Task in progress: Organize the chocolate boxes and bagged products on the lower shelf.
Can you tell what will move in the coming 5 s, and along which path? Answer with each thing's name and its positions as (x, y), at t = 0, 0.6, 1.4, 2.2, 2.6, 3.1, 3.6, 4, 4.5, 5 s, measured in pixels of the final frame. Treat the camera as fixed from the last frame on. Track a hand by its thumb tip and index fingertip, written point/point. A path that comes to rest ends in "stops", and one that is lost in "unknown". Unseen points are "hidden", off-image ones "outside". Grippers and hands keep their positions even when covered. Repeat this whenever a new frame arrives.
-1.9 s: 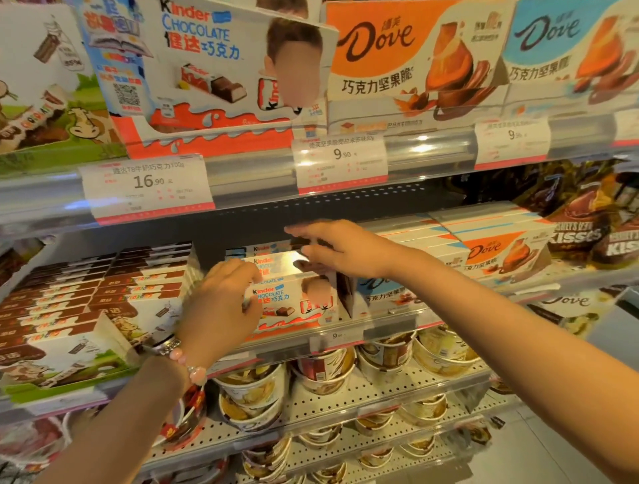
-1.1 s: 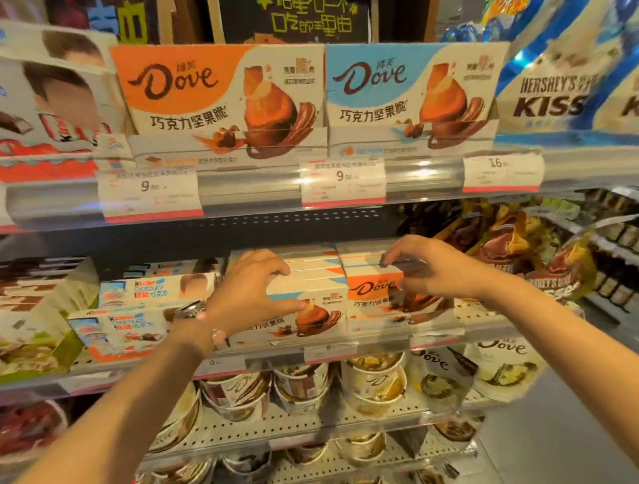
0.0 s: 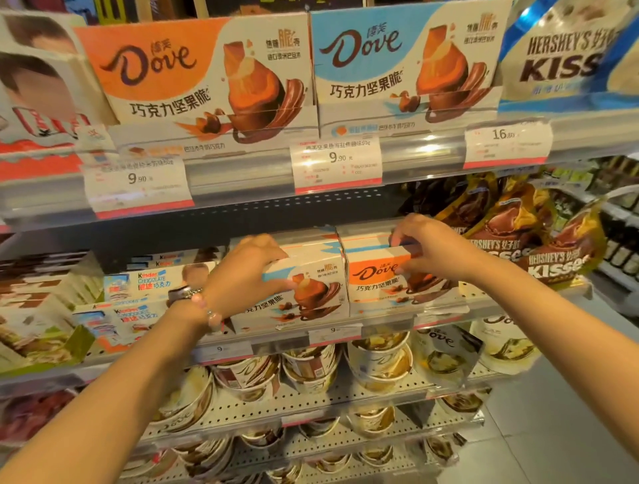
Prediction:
blue Dove chocolate box: (292, 292) (272, 291) (224, 333) (264, 329) (340, 305) (393, 288) (404, 256) (399, 273) (402, 279) (402, 279)
orange Dove chocolate box: (401, 273) (370, 264) (275, 282) (280, 285) (287, 290) (294, 295) (300, 299) (293, 301) stops
left hand: (300, 280)/(295, 258) (275, 286)/(278, 269) (214, 329)/(240, 308) (265, 311)/(275, 290) (335, 297)/(331, 272) (372, 291)/(372, 269) (326, 286)/(322, 255) (323, 285)/(321, 255) (327, 279)/(325, 250) (328, 289)/(323, 248)
right hand: (395, 270)/(391, 247) (365, 258)/(362, 231) (276, 273)/(264, 252) (287, 285)/(277, 246) (358, 282)/(332, 238) (401, 271)/(378, 255) (410, 238)/(391, 218) (410, 258)/(390, 242) (408, 231)/(394, 226) (391, 231)/(387, 224)

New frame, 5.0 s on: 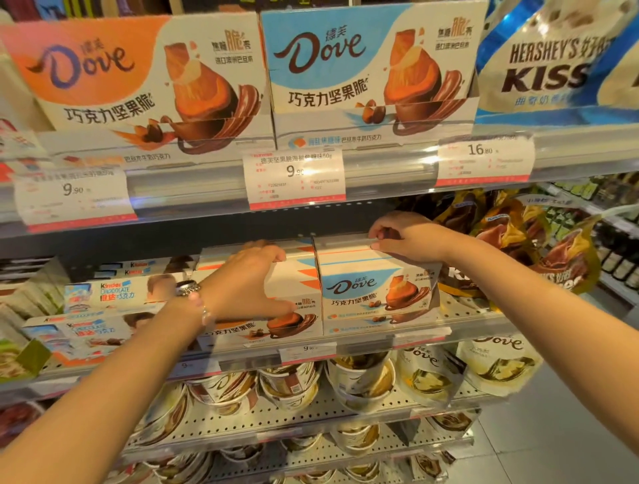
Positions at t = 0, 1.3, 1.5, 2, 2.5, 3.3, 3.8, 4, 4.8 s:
blue Dove chocolate box: hidden (270, 251) (263, 252) (230, 262) (145, 296) (159, 311) (269, 293) (287, 322) (392, 273)
orange Dove chocolate box: hidden (372, 226) (363, 231) (307, 241) (226, 248) hidden hidden hidden hidden
left hand: (298, 306)/(296, 261) (258, 242)/(260, 223) (246, 245)/(249, 224) (206, 267)/(218, 233) (146, 298)/(166, 257) (161, 310)/(182, 269) (284, 294)/(302, 260) (320, 295)/(336, 270) (360, 272)/(362, 258)
right hand: (371, 244)/(368, 236) (394, 217)/(391, 197) (378, 221)/(375, 200) (303, 229)/(289, 199) (222, 247)/(217, 234) (267, 267)/(253, 265) (296, 287)/(278, 255) (332, 294)/(307, 236) (444, 257)/(430, 238)

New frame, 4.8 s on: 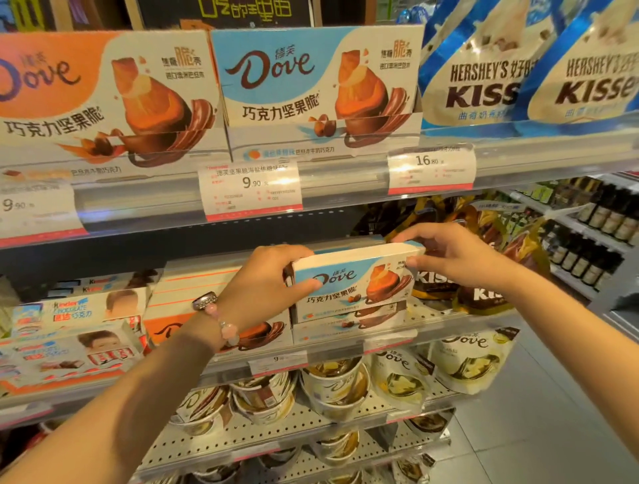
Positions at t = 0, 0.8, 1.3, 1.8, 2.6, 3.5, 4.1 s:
blue Dove chocolate box: (354, 279) (349, 301) (350, 294) (346, 304) (346, 304) (346, 304) hidden
blue Dove chocolate box: hidden hidden hidden hidden (212, 250) (338, 264) (356, 288)
left hand: (325, 280)/(327, 266) (317, 303)/(316, 281) (319, 303)/(309, 255) (271, 315)/(251, 267) (266, 317)/(252, 266) (287, 319)/(280, 243) (312, 281)/(320, 258)
right hand: (405, 262)/(391, 245) (393, 285)/(379, 264) (371, 287)/(360, 253) (282, 243)/(271, 243) (247, 240)/(245, 230) (397, 252)/(382, 238) (395, 265)/(380, 254)

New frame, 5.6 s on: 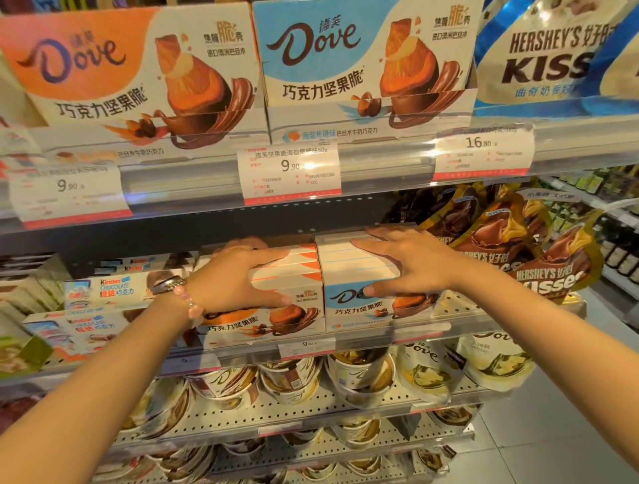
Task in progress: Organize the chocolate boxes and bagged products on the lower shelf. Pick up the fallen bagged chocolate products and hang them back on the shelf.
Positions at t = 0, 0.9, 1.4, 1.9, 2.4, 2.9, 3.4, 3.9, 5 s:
brown and gold Hershey's Kisses bag: (557, 270) (557, 270) (557, 270) (557, 270) (557, 270) (563, 266) (562, 264) (571, 268) hidden
brown and gold Hershey's Kisses bag: (491, 250) (491, 250) (491, 250) (491, 250) (489, 251) (477, 251) (476, 261) (491, 257) (497, 253)
left hand: (296, 302)/(305, 251) (315, 289)/(315, 249) (321, 286)/(317, 250) (370, 261)/(360, 232) (498, 238)/(475, 203) (511, 231)/(487, 232) (505, 238)/(490, 234) (525, 233)/(516, 234) (514, 215)/(485, 215)
right hand: (366, 290)/(350, 237) (360, 290)/(338, 243) (361, 288)/(338, 245) (409, 253)/(397, 228) (617, 245)/outside (553, 257)/(545, 245) (546, 245)/(535, 236) (558, 237)/(546, 246) (531, 239)/(526, 214)

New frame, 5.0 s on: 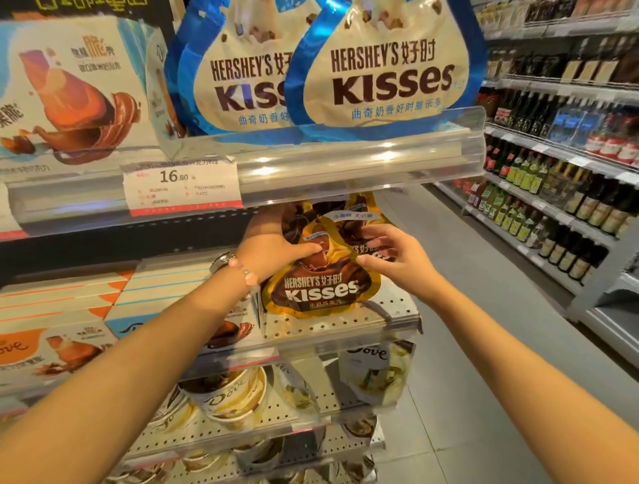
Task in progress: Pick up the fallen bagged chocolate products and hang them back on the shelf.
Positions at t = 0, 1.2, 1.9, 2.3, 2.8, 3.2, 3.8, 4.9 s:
left hand: (332, 235)/(313, 235) (289, 278)/(285, 254) outside outside outside outside outside outside
right hand: (357, 258)/(359, 232) (371, 274)/(374, 245) outside outside outside outside outside outside

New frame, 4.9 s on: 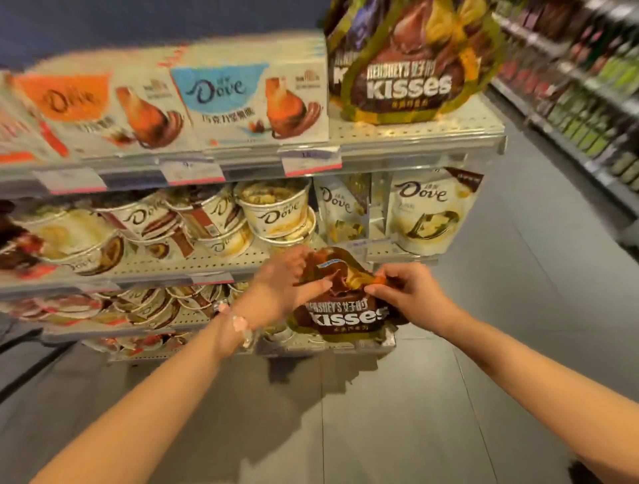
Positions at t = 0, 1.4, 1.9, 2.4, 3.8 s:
brown and gold Hershey's Kisses bag: (342, 297) (469, 25) (473, 25) (471, 17) (491, 25)
brown and gold Hershey's Kisses bag: (414, 60) (414, 60) (414, 60) (393, 52) (394, 50)
left hand: (332, 283)/(324, 264) (327, 175)/(342, 146) (363, 84)/(363, 92) (395, 60)/(379, 56) (409, 19)/outside
right hand: (365, 288)/(372, 296) (475, 44)/(475, 51) (479, 53)/(475, 60) (462, 81)/(458, 61) (488, 53)/(523, 2)

